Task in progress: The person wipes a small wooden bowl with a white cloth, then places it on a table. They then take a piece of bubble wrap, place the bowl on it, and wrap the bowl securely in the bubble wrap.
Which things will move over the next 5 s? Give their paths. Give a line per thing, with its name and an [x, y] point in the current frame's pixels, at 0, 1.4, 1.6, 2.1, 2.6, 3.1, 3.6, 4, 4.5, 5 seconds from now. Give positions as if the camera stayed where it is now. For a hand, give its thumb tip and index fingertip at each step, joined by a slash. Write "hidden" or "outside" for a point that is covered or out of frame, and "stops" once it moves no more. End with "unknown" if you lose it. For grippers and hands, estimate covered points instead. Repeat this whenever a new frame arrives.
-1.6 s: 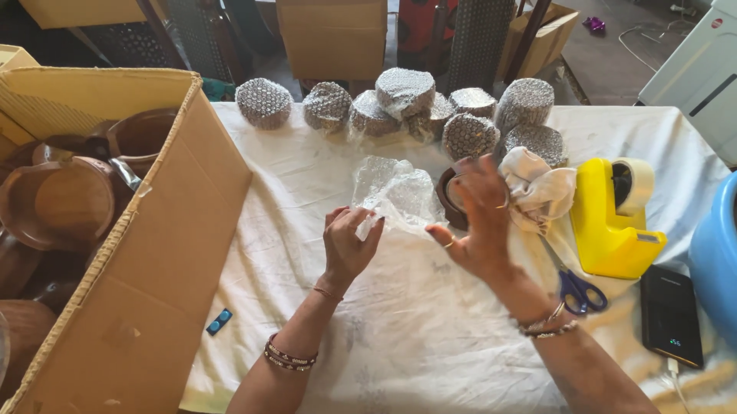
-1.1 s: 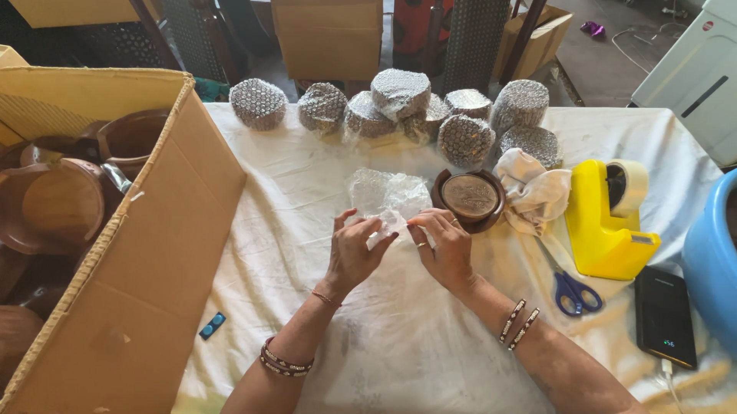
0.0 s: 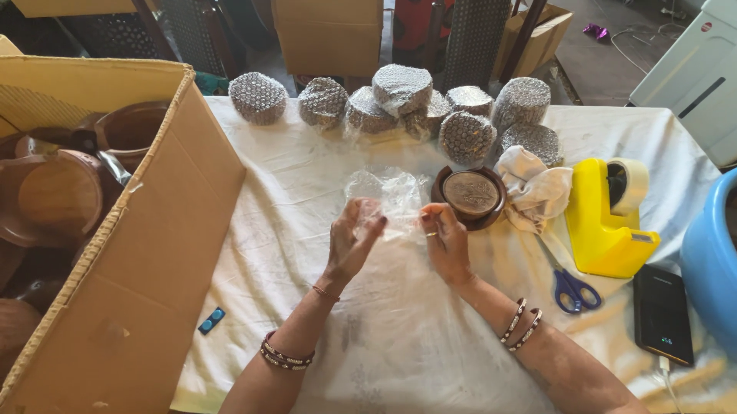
clear bubble wrap sheet: [389, 202] [379, 207] [383, 209] [395, 211] [387, 185] [381, 204] [403, 221] [373, 207] [394, 206] [395, 227]
left hand: [384, 218]/[379, 209] [365, 208]/[368, 224] [392, 228]/[380, 226] [356, 202]/[363, 213] [355, 206]/[327, 174] [357, 209]/[348, 211] [387, 237]/[379, 230] [357, 210]/[359, 221] [341, 198]/[340, 203] [335, 202]/[333, 199]
right hand: [424, 215]/[424, 213] [399, 241]/[403, 230] [421, 221]/[419, 219] [445, 197]/[440, 203] [444, 196]/[442, 195] [410, 231]/[420, 201] [441, 208]/[435, 227] [410, 227]/[413, 216] [451, 194]/[445, 196] [438, 204]/[441, 185]

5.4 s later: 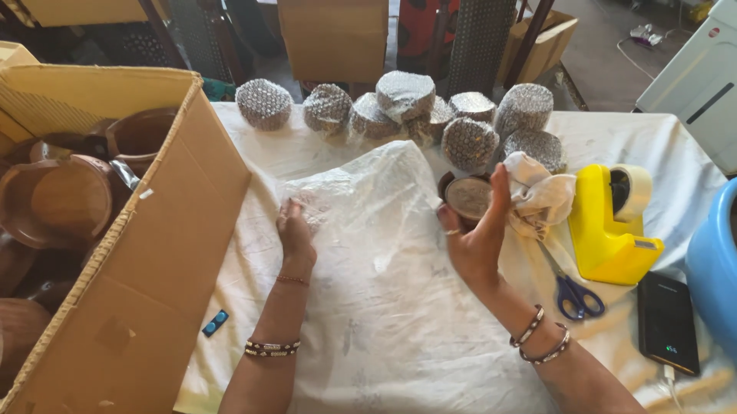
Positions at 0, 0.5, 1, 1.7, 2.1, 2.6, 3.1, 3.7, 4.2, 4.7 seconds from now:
clear bubble wrap sheet: [366, 201] [357, 171] [386, 193] [379, 199] [377, 196] [366, 197] [371, 225] [401, 221] [393, 214] [375, 187]
left hand: [297, 199]/[304, 191] [318, 206]/[320, 181] [387, 247]/[392, 254] [358, 224]/[367, 224] [332, 196]/[340, 203] [357, 217]/[363, 208] [368, 225]/[369, 216] [328, 216]/[339, 209] [305, 199]/[305, 186] [392, 242]/[388, 216]
right hand: [459, 199]/[500, 167] [407, 242]/[413, 214] [433, 223]/[433, 211] [444, 212]/[440, 208] [456, 202]/[457, 196] [441, 220]/[441, 203] [402, 249]/[402, 246] [472, 185]/[480, 185] [467, 188]/[466, 190] [433, 216]/[425, 201]

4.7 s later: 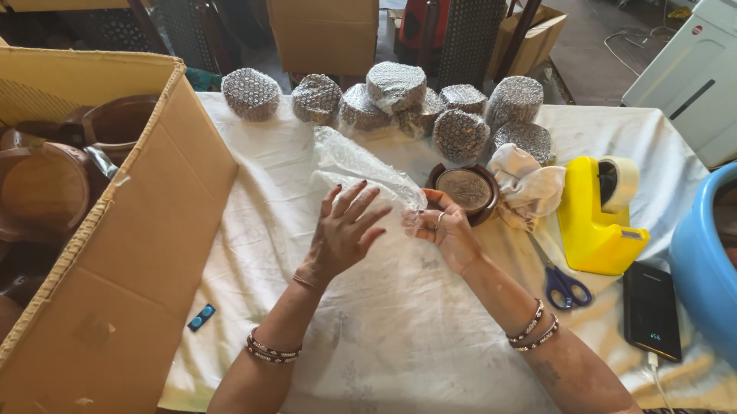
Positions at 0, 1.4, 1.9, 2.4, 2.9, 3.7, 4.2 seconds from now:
clear bubble wrap sheet: [368, 178] [345, 187] [338, 193] [341, 192] [332, 185] [332, 199] [348, 194]
left hand: [386, 234]/[383, 207] [331, 193]/[329, 198] [307, 191]/[298, 190] [325, 199]/[295, 174] [296, 183]/[276, 175] [247, 208]/[248, 186] [361, 234]/[358, 205]
right hand: [428, 208]/[419, 193] [402, 255]/[389, 238] [419, 247]/[400, 234] [414, 251]/[384, 236] [393, 252]/[404, 230] [413, 233]/[408, 223] [392, 253]/[397, 248]

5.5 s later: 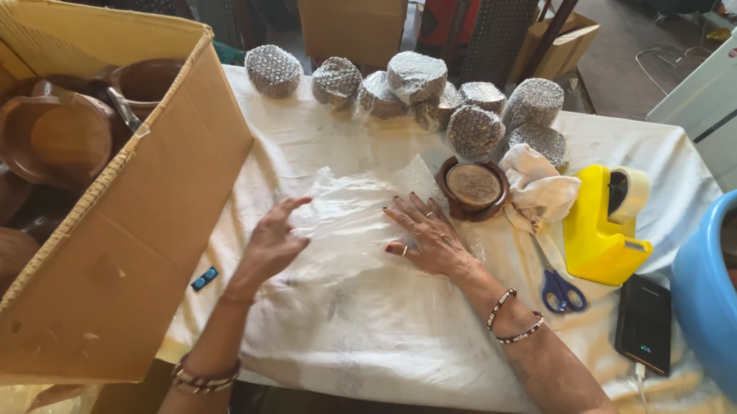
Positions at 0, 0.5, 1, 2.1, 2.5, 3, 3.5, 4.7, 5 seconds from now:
small wooden bowl: [472, 187] [472, 187] [472, 187] [472, 187] [472, 187] [472, 187] [472, 187] [434, 188] [430, 188]
left hand: [307, 238]/[310, 197] [403, 242]/[408, 199] [358, 213]/[356, 181] [332, 312]/[334, 273] [420, 222]/[426, 203] [356, 167]/[358, 136] [401, 233]/[398, 198] [406, 232]/[399, 193] [405, 232]/[395, 189]
right hand: [387, 252]/[388, 209] [385, 263]/[385, 212] [384, 263]/[387, 212] [386, 262]/[390, 211] [391, 267]/[388, 227] [385, 261]/[386, 210] [409, 235]/[401, 210] [463, 191]/[458, 180] [468, 183]/[463, 185]

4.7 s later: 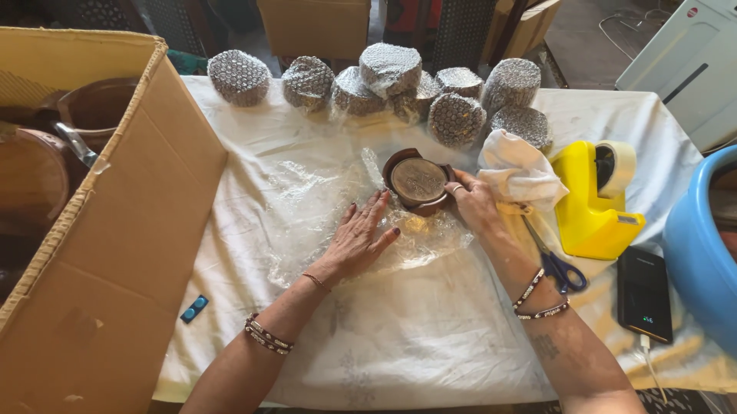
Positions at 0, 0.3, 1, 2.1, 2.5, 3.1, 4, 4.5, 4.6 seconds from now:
clear bubble wrap sheet: [357, 222] [355, 223] [355, 224] [382, 213] [393, 213] [383, 212] stops
small wooden bowl: [418, 182] [415, 182] [437, 174] [444, 167] [397, 195] [393, 200] stops
left hand: [395, 232]/[384, 192] [395, 232]/[379, 189] [387, 219]/[369, 183] [385, 217]/[371, 186] [357, 194]/[342, 171] [330, 204]/[297, 184] [258, 244]/[252, 232] [305, 188]/[285, 184] [322, 172]/[298, 163]
right hand: [448, 182]/[441, 171] [453, 173]/[448, 176] [456, 177]/[457, 174] [445, 180]/[475, 151] [406, 215]/[389, 193] [392, 241]/[386, 199] stops

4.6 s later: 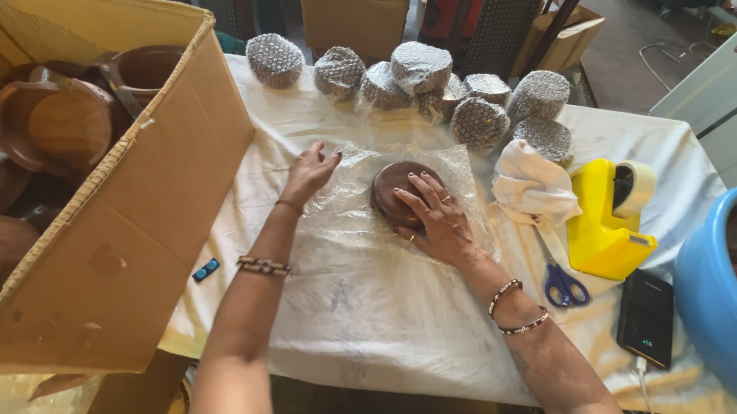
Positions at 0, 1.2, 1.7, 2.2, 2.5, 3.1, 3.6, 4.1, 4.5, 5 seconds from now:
clear bubble wrap sheet: [394, 204] [418, 214] [422, 216] [421, 217] [420, 215] [421, 215] [422, 208] [410, 199] stops
left hand: [340, 158]/[318, 147] [408, 170]/[414, 153] [422, 206]/[422, 185] [422, 207]/[420, 194] [423, 206]/[420, 194] [423, 205]/[420, 193] [424, 206]/[422, 195] [422, 193]/[424, 181] [424, 187]/[416, 156] [399, 180]/[400, 148]
right hand: [399, 232]/[399, 190] [403, 234]/[398, 199] [463, 185]/[461, 180] [469, 213]/[484, 225] [473, 223]/[485, 227] [472, 205]/[484, 234] [476, 209]/[477, 206] [469, 185]/[476, 175] [444, 185]/[447, 179] [416, 208]/[411, 192]

